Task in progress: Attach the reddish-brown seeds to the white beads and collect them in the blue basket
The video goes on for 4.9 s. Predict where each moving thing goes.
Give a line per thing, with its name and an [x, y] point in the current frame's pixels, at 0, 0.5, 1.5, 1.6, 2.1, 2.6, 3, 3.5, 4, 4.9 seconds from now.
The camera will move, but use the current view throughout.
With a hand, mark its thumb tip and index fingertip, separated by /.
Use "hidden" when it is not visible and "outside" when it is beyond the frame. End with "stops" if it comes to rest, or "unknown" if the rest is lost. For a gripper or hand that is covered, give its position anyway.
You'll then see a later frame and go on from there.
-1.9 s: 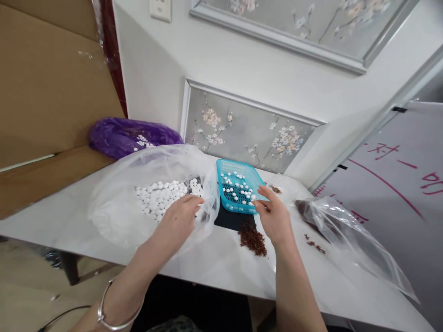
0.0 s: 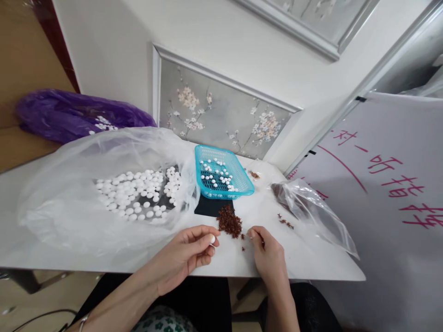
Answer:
white bead: [212, 239] [214, 239] [209, 240] [210, 240] [209, 242] [209, 244] [210, 247] [212, 246] [215, 252] [216, 246]
reddish-brown seed: [243, 248] [242, 246] [216, 248] [216, 247] [214, 248] [214, 249] [213, 250] [215, 244] hidden hidden
left hand: [213, 237]/[218, 237] [214, 238]/[216, 235] [209, 238]/[210, 238] [208, 234]/[211, 241] [210, 238]/[210, 242] [210, 240]/[210, 244] [211, 243]/[210, 245] [215, 243]/[214, 244] [217, 247]/[214, 233] [218, 241]/[217, 237]
right hand: [254, 231]/[249, 236] [246, 245]/[242, 251] [221, 246]/[220, 251] [221, 244]/[219, 249] [221, 243]/[219, 252] [219, 246]/[217, 255] [218, 247]/[218, 256] [218, 246]/[219, 246] [219, 253]/[206, 244] [221, 248]/[211, 243]

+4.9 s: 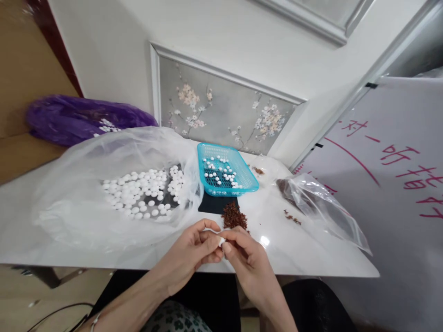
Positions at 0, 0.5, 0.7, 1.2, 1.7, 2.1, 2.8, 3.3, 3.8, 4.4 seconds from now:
white bead: hidden hidden hidden [197, 209] [221, 232] [220, 235] [220, 239] [221, 241] [220, 235] [222, 243]
reddish-brown seed: hidden hidden hidden hidden [248, 230] [226, 237] [225, 242] [224, 241] [223, 238] hidden
left hand: [223, 237]/[222, 234] [165, 206]/[175, 204] [170, 207]/[177, 210] [195, 210]/[198, 208] [222, 234]/[224, 231] [220, 235]/[222, 235] [222, 238]/[220, 238] [222, 241]/[220, 238] [220, 235]/[223, 230] [224, 241]/[222, 226]
right hand: [226, 245]/[216, 239] [248, 189]/[245, 184] [254, 221]/[250, 225] [253, 227]/[248, 229] [249, 227]/[244, 233] [235, 235]/[231, 245] [234, 238]/[229, 245] [230, 238]/[225, 248] [231, 238]/[221, 226] [225, 250]/[214, 236]

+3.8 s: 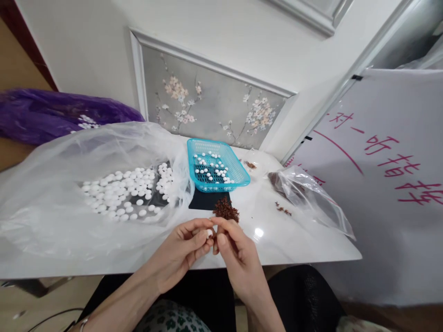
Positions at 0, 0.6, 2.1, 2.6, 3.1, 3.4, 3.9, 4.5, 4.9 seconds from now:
white bead: [209, 233] [211, 241] [220, 218] hidden hidden hidden hidden hidden hidden
white bead: hidden hidden hidden hidden hidden [193, 216] [207, 232] [207, 235] [206, 237]
reddish-brown seed: hidden hidden hidden hidden hidden [236, 228] [213, 238] [211, 241] [211, 241]
left hand: [210, 233]/[213, 228] [213, 239]/[212, 223] [209, 234]/[212, 233] [159, 209]/[166, 210] [161, 203]/[166, 204] [191, 216]/[195, 210] [207, 231]/[208, 228] [207, 232]/[208, 233] [207, 234]/[207, 235]
right hand: [220, 235]/[210, 224] [215, 248]/[203, 235] [223, 219]/[218, 216] [238, 202]/[233, 205] [241, 230]/[236, 234] [242, 225]/[239, 229] [214, 242]/[216, 244] [215, 239]/[215, 246] [215, 241]/[216, 248]

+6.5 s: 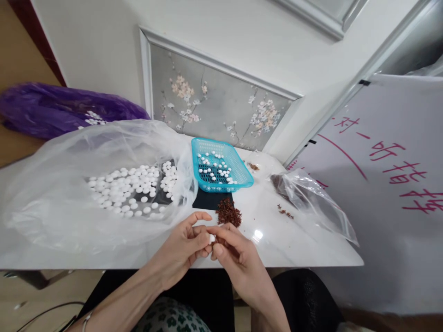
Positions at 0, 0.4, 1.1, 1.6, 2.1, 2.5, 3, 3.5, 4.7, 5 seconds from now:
white bead: [212, 238] [214, 241] [215, 239] [229, 183] hidden hidden hidden hidden hidden hidden
white bead: hidden hidden hidden hidden hidden [198, 223] [211, 231] [210, 233] stops
reddish-brown seed: hidden hidden hidden hidden hidden hidden [243, 221] [226, 238] [217, 241] [216, 241]
left hand: [212, 234]/[210, 222] [217, 237]/[211, 222] [218, 236]/[214, 223] [194, 215]/[199, 208] unknown
right hand: [215, 245]/[204, 233] [217, 245]/[203, 241] [218, 243]/[205, 234] [229, 191]/[226, 183] [249, 209]/[243, 211] [246, 215]/[240, 217] [248, 219]/[245, 221] [228, 243]/[231, 240] [226, 243]/[224, 246] [229, 238]/[221, 241]

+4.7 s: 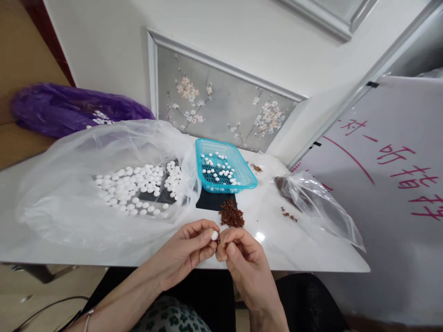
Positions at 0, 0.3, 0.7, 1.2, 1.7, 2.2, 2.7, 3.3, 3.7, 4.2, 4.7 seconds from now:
right hand: [230, 243]/[227, 246] [233, 239]/[225, 242] [230, 240]/[225, 242] [222, 242]/[220, 247] [221, 241]/[218, 249] [223, 243]/[220, 249] [223, 243]/[218, 251] [224, 242]/[219, 251] [222, 242]/[218, 251] [219, 239]/[217, 248] [221, 239]/[219, 229]

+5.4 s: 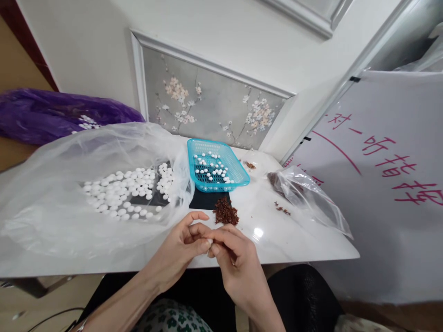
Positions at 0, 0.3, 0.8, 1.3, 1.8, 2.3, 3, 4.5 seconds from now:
white bead: [210, 242] [212, 242] [232, 171] hidden hidden hidden hidden hidden
white bead: hidden hidden hidden hidden [218, 239] [212, 236] [209, 233] [208, 233]
reddish-brown seed: hidden hidden hidden hidden hidden [235, 201] [219, 238] [211, 237]
left hand: [214, 239]/[208, 222] [215, 241]/[210, 225] [170, 203]/[177, 201] [161, 201]/[166, 205] [224, 241]/[226, 239] [215, 233]/[218, 236] [209, 232]/[213, 230] [207, 232]/[210, 231]
right hand: [216, 244]/[201, 242] [216, 244]/[203, 244] [235, 177]/[234, 171] [242, 208]/[235, 211] [241, 205]/[232, 202] [235, 198]/[233, 202] [223, 239]/[223, 239] [217, 237]/[213, 245]

